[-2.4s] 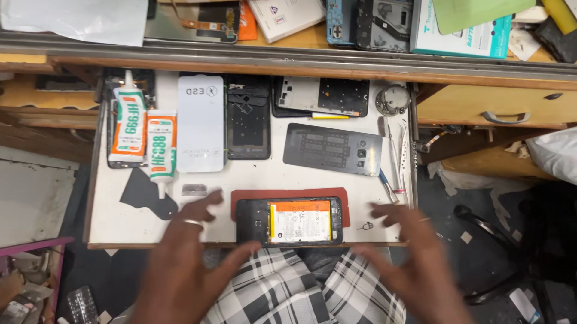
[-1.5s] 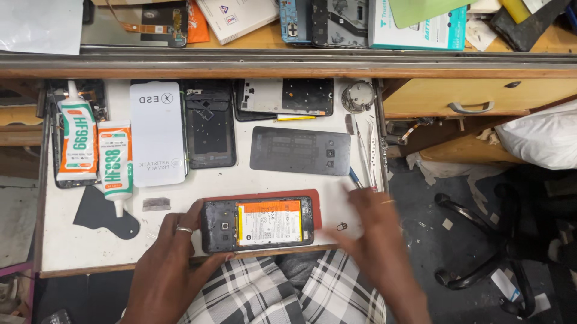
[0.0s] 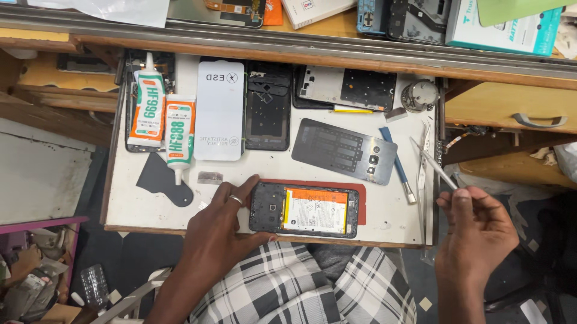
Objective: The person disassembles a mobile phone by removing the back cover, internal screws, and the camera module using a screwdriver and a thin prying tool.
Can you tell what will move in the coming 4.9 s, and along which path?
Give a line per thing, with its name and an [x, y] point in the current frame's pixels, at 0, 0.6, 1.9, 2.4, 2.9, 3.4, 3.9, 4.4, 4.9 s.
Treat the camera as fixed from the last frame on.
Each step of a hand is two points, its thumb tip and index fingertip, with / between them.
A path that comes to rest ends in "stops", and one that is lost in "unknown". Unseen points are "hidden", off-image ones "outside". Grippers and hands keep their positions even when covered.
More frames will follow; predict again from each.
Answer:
black phone with exposed battery: [304, 211] [303, 211] [309, 175] [311, 176] [308, 174] [308, 171] [305, 173] [307, 175] [309, 176]
silver precision screwdriver: [436, 167] [401, 154] [357, 214] [324, 193] [319, 191] [283, 178] [281, 173] [287, 176] [294, 176]
left hand: [271, 242]/[253, 174] [271, 246]/[256, 176] [284, 134]/[319, 136] [254, 132]/[315, 129] [254, 131]/[313, 127] [260, 133]/[313, 126] stops
right hand: [458, 191]/[462, 188] [409, 180]/[417, 175] [379, 216]/[380, 211] [328, 198]/[335, 191] [324, 198]/[333, 191] [297, 192]/[293, 170] [296, 183]/[300, 160] [316, 205]/[303, 180] [329, 202]/[300, 176]

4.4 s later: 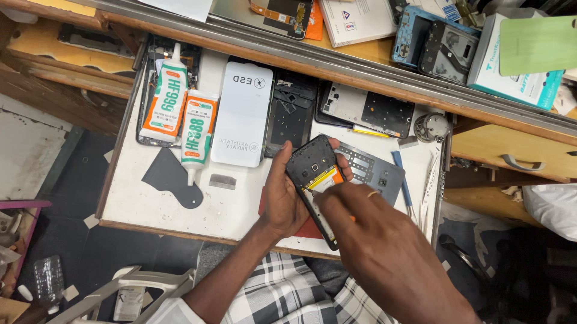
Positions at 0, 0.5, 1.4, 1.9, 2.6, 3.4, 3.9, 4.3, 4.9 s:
silver precision screwdriver: [316, 193] [325, 195] [344, 198] [361, 199] [357, 207] [362, 210] [348, 209] stops
right hand: [338, 226]/[328, 199] [353, 224]/[327, 195] [344, 205]/[344, 166] [358, 211]/[365, 178] [353, 217]/[355, 186] [365, 217]/[362, 207] [353, 216]/[350, 207] stops

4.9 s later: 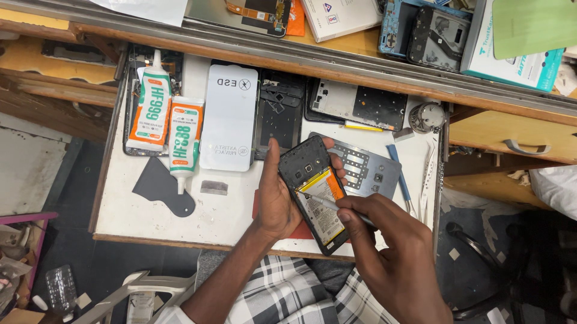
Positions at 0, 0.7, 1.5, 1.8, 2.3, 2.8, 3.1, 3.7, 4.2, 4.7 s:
black phone with exposed battery: [317, 195] [318, 195] [307, 182] [309, 182] [316, 199] [316, 198] [316, 198] [301, 198] [297, 198] [293, 198]
silver precision screwdriver: [340, 210] [351, 188] [288, 194] [298, 186] [421, 169] [407, 164] [428, 180] [446, 179] [423, 180] [442, 172]
grey phone back cover: [362, 170] [362, 170] [362, 170] [362, 170] [360, 174] [364, 170] [376, 177] [372, 180] [366, 180] [372, 182]
left hand: [268, 144]/[330, 144] [267, 146]/[329, 145] [262, 145]/[325, 147] [262, 146]/[322, 148] [261, 144]/[331, 150] [260, 146]/[328, 150] [258, 146]/[326, 149] [243, 143]/[311, 145] [237, 144]/[306, 145] [230, 144]/[303, 145]
right hand: [345, 213]/[343, 205] [352, 207]/[357, 191] [300, 199]/[303, 186] [303, 196]/[312, 187] [397, 168]/[404, 158] [391, 169]/[394, 166] [406, 185]/[409, 184] [408, 172]/[410, 177] [389, 175]/[390, 173] [406, 162]/[404, 167]

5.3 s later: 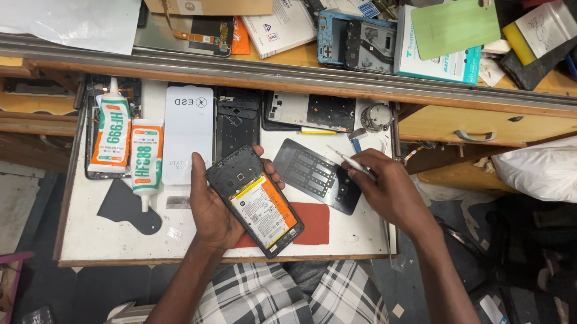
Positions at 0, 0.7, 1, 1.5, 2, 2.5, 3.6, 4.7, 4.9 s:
black phone with exposed battery: [255, 202] [256, 202] [258, 205] [280, 210] [290, 214] [313, 227] [310, 253] [303, 254] [304, 252]
silver precision screwdriver: [356, 166] [394, 174] [394, 182] stops
left hand: [191, 157]/[259, 152] [192, 155]/[260, 152] [200, 152]/[263, 152] [193, 152]/[279, 129] [233, 166]/[293, 141] [300, 204]/[293, 175] [246, 192]/[380, 183] [269, 213]/[364, 197] [272, 218]/[335, 200]
right hand: [352, 173]/[347, 167] [380, 175]/[383, 171] [378, 182]/[377, 178] [318, 259]/[314, 217] [333, 254]/[305, 236] [330, 269]/[289, 252] [351, 268]/[358, 235] [359, 249]/[370, 236] [357, 250]/[363, 235]

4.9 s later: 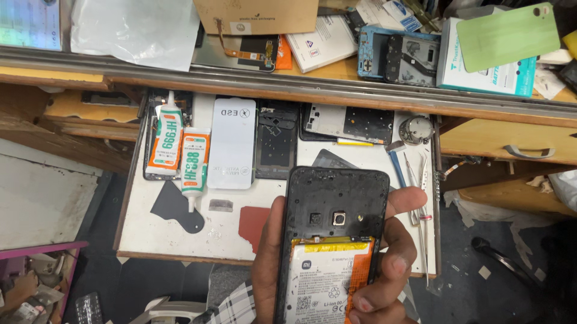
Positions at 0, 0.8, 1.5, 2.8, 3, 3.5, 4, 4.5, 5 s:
black phone with exposed battery: [331, 256] [325, 260] [313, 253] [289, 219] [291, 218] [295, 216] [295, 216] [295, 219] [310, 231]
small thin metal prying blade: [395, 146] [395, 146] [395, 146] hidden hidden [386, 147] [388, 148] [410, 162] [374, 223]
left hand: [302, 221]/[364, 208] [267, 233]/[292, 213] [269, 194]/[379, 192] [267, 175]/[328, 176] [270, 174]/[331, 177] [273, 174]/[334, 176] [273, 174]/[335, 177] [275, 176]/[334, 178] [296, 191]/[325, 186]
right hand: [387, 264]/[394, 249] [380, 281]/[375, 281] [330, 252]/[324, 252] [403, 157]/[395, 144] [398, 155]/[396, 144] [394, 148]/[396, 141] [393, 154]/[392, 143] [416, 169]/[418, 168] [381, 229]/[375, 218]

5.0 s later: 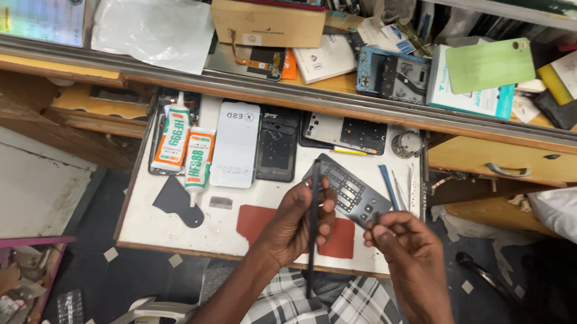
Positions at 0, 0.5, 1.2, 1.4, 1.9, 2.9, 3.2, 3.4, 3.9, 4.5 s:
black phone with exposed battery: [313, 227] [346, 250] [348, 258] [342, 257] [342, 254] [327, 263] [322, 265] [316, 265] [314, 274] [333, 287]
small thin metal prying blade: [376, 220] [414, 237] [404, 248] [402, 247] [404, 244] [382, 265] [378, 263] [381, 257] [379, 260] hidden
left hand: [303, 188]/[329, 186] [361, 235]/[356, 207] [358, 268]/[353, 237] [358, 265]/[361, 250] [362, 259]/[364, 247] [368, 272]/[362, 250] [369, 276]/[364, 253] [364, 275]/[357, 254] [354, 277]/[349, 256] [364, 290]/[355, 262]
right hand: [377, 231]/[372, 221] [403, 252]/[408, 243] [406, 272]/[407, 258] [406, 266]/[405, 260] [401, 269]/[404, 262] [397, 295]/[398, 285] [387, 293]/[379, 277] [405, 317]/[414, 287] [393, 292]/[386, 266] [413, 318]/[377, 278]

